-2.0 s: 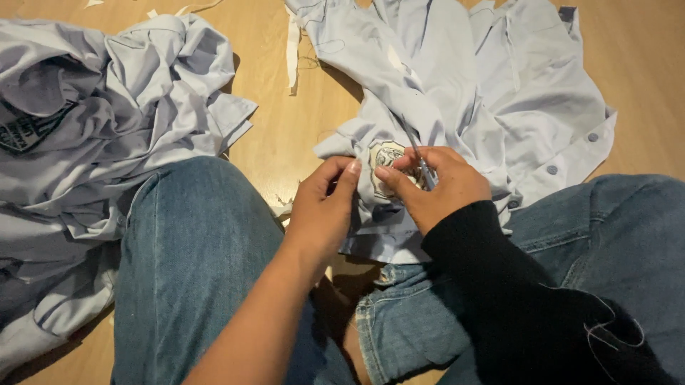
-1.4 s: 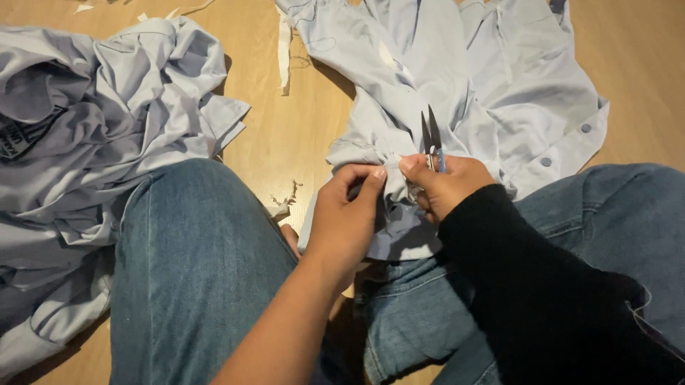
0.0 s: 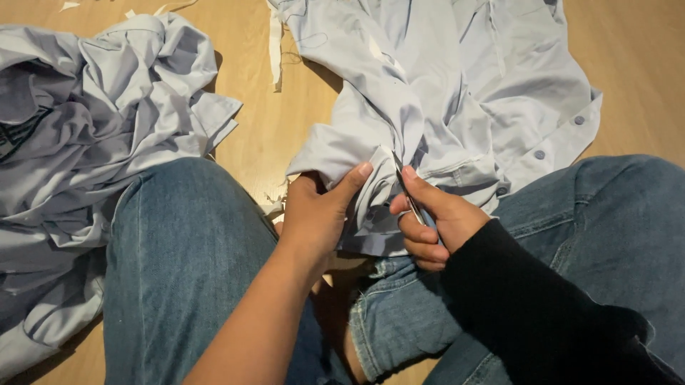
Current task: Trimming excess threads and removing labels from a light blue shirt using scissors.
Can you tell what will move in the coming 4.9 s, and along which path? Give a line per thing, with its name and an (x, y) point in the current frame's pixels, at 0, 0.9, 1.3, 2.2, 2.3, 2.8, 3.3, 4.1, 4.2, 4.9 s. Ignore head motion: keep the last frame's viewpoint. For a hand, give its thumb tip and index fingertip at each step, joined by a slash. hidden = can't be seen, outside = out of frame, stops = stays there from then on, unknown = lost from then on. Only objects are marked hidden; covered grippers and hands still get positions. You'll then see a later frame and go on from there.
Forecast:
left hand: (395, 159)/(347, 170) (393, 162)/(349, 169) (397, 162)/(349, 170) (394, 161)/(345, 166) (389, 165)/(342, 170) (399, 166)/(353, 171) (402, 164)/(354, 169) (403, 167)/(354, 165) (398, 164)/(351, 168) (395, 175)/(348, 165)
right hand: (410, 164)/(391, 208) (407, 169)/(394, 216) (411, 170)/(396, 217) (407, 170)/(404, 219) (406, 171)/(405, 218) (406, 170)/(403, 220) (408, 176)/(407, 227) (404, 173)/(409, 220) (405, 174)/(411, 221) (401, 175)/(414, 214)

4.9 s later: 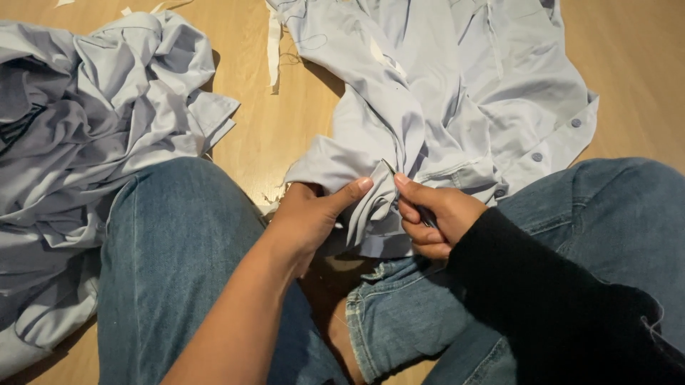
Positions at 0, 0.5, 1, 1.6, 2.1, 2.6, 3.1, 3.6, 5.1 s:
light blue button-up shirt: (433, 115) (432, 116) (433, 118) (434, 119) (431, 122) (427, 122) (407, 125) (414, 122) (430, 116)
thread snip scissors with blue handle: (412, 198) (411, 195) (440, 192) (426, 196) (427, 190) (435, 164) (441, 148) (486, 134) (487, 153)
left hand: (394, 178)/(347, 167) (400, 177)/(352, 166) (381, 171)/(342, 170) (274, 154)/(292, 167) (341, 170)/(271, 119) (373, 207)/(362, 192) (230, 127)/(214, 102) (265, 149)/(248, 128) (379, 151)/(378, 173)
right hand: (399, 177)/(412, 216) (396, 171)/(412, 213) (435, 160)/(424, 204) (402, 194)/(403, 205) (413, 187)/(402, 211) (400, 156)/(401, 187) (433, 148)/(416, 157) (483, 136)/(464, 141) (473, 150)/(461, 156)

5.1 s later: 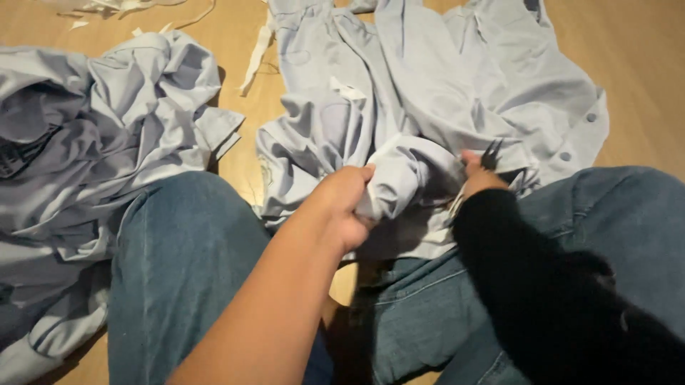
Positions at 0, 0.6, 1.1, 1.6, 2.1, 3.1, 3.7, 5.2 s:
light blue button-up shirt: (430, 126) (425, 128) (422, 126) (430, 118) (438, 127) (434, 136) (430, 140) (424, 145)
thread snip scissors with blue handle: (489, 160) (515, 126) (467, 216) (488, 191) (495, 196) (481, 184) (505, 185) (458, 193)
left hand: (379, 162)/(378, 183) (355, 228)/(363, 220) (431, 189)/(433, 196) (476, 177)/(461, 177) (439, 203)/(441, 201) (436, 182)/(424, 194) (375, 217)/(377, 229) (384, 198)/(385, 212)
right hand: (475, 158)/(464, 163) (499, 144)/(475, 139) (459, 177)/(457, 185) (452, 205)/(461, 191) (458, 206)/(464, 184) (439, 184)/(453, 175) (467, 184)/(470, 175) (427, 187)/(432, 200)

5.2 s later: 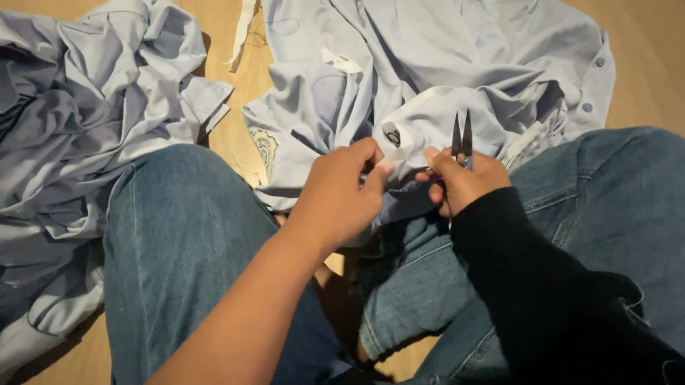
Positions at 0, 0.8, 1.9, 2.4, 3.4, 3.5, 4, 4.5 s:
thread snip scissors with blue handle: (461, 156) (422, 206) (405, 196) (406, 200) (403, 197) (403, 197) (401, 199) (395, 209)
left hand: (385, 162)/(386, 177) (392, 127)/(399, 137) (386, 141)/(395, 160) (390, 143)/(398, 161) (381, 154)/(382, 171) (379, 153)/(380, 170) (396, 154)/(399, 171) (388, 168)/(389, 184)
right hand: (429, 151)/(434, 165) (430, 161)/(395, 204) (419, 159)/(385, 192) (415, 164)/(389, 202) (407, 160)/(386, 201) (407, 160)/(385, 200) (405, 158)/(387, 200) (397, 169)/(381, 212)

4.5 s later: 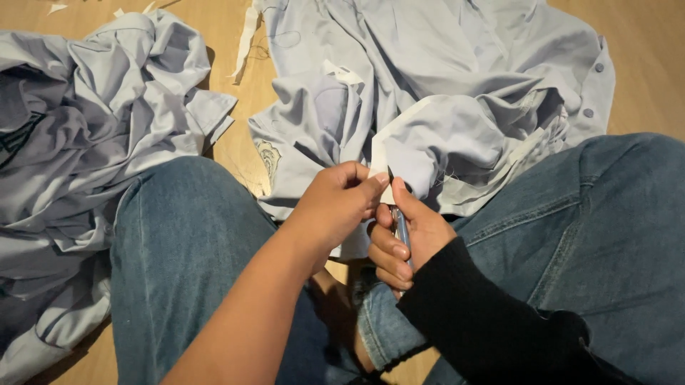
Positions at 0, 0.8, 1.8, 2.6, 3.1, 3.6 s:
thread snip scissors with blue handle: (398, 218) (400, 221) (396, 222) (402, 226) (406, 228) (420, 231)
left hand: (390, 178)/(392, 194) (370, 174)/(377, 192) (386, 171)/(391, 190) (386, 178)/(395, 193) (394, 184)/(400, 200) (385, 174)/(390, 185)
right hand: (399, 178)/(384, 221) (395, 182)/(386, 226) (402, 184)/(384, 226) (399, 183)/(390, 232) (405, 186)/(395, 231) (419, 183)/(399, 225)

